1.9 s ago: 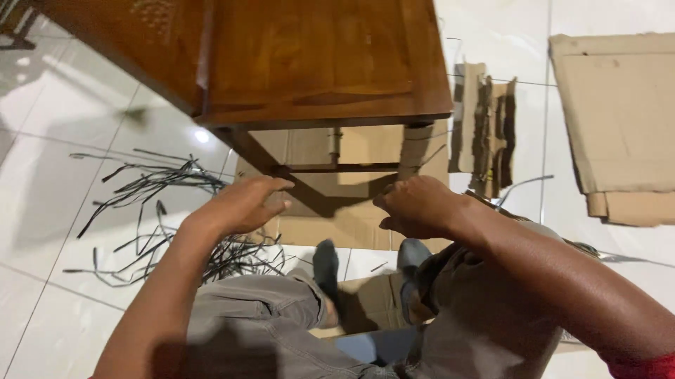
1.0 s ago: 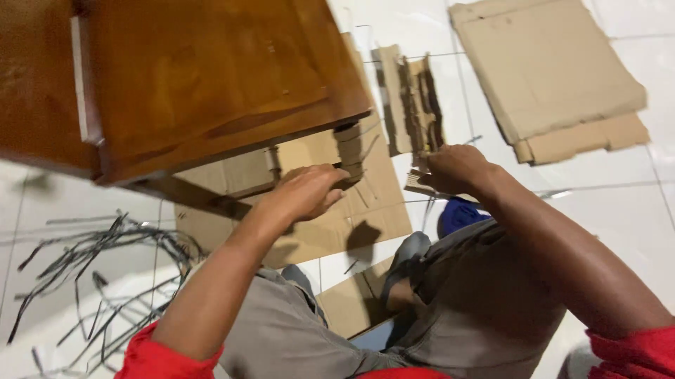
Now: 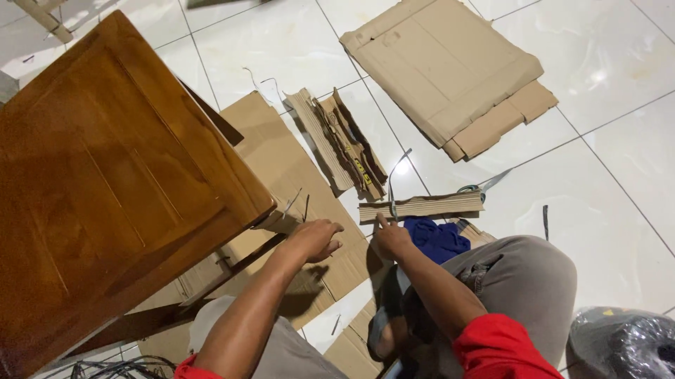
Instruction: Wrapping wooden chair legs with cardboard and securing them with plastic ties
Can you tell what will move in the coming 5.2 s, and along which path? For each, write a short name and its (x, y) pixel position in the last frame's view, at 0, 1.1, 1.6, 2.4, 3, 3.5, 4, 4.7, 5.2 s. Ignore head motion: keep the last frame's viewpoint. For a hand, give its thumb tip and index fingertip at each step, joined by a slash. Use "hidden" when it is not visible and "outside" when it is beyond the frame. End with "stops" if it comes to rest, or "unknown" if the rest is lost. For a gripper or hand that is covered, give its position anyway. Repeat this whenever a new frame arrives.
corrugated cardboard strip: (422, 206) (360, 203) (367, 217) (372, 215) (293, 244) (252, 261) (251, 265) (249, 258) (233, 264)
left hand: (337, 243)/(338, 233) (345, 216)/(358, 204) (360, 225)/(361, 185) (337, 240)/(338, 237) (262, 263)/(262, 258) (204, 311)/(200, 312) (254, 296)/(251, 302) (259, 254)/(257, 236) (260, 248)/(253, 231)
right hand: (383, 242)/(380, 234) (372, 218)/(366, 212) (394, 209)/(382, 196) (419, 194)/(435, 172) (334, 220)/(333, 218) (306, 229)/(307, 231) (301, 228)/(305, 223) (300, 258)/(296, 240) (311, 265)/(307, 248)

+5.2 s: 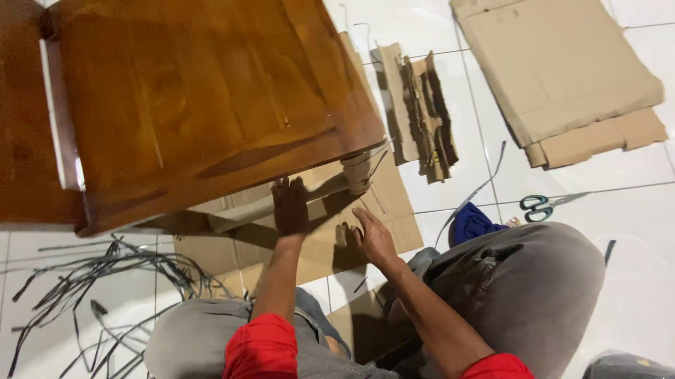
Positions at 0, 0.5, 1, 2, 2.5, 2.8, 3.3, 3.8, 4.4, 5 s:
long black plastic tie: (478, 188) (478, 188) (467, 193) (395, 203) (371, 203) (351, 245) (240, 299) outside hidden hidden
left hand: (302, 196)/(299, 178) (300, 196)/(298, 185) (337, 215)/(341, 195) (391, 201)/(392, 204) (370, 201)/(370, 197) (359, 209)/(355, 205) (239, 261)/(241, 260) (103, 351)/(107, 347) (206, 342)/(202, 340) (242, 340)/(234, 332)
right hand: (354, 228)/(353, 210) (383, 229)/(382, 219) (409, 232)/(415, 227) (395, 227)/(396, 218) (353, 275)/(354, 278) (340, 279)/(343, 270) (280, 299)/(287, 298) (250, 349)/(257, 340) (234, 308)/(232, 282) (263, 293)/(258, 289)

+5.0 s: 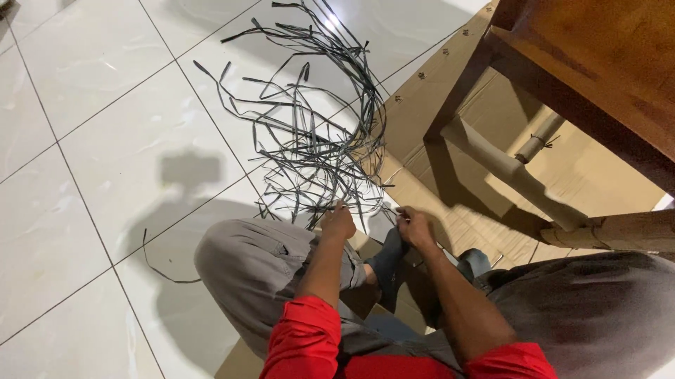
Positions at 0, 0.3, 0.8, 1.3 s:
left hand: (349, 224)/(344, 211) (350, 210)/(346, 204) (356, 200)/(352, 191) (390, 158)/(385, 147)
right hand: (399, 219)/(397, 211) (392, 212)/(391, 202) (403, 226)/(402, 219) (418, 195)/(412, 195)

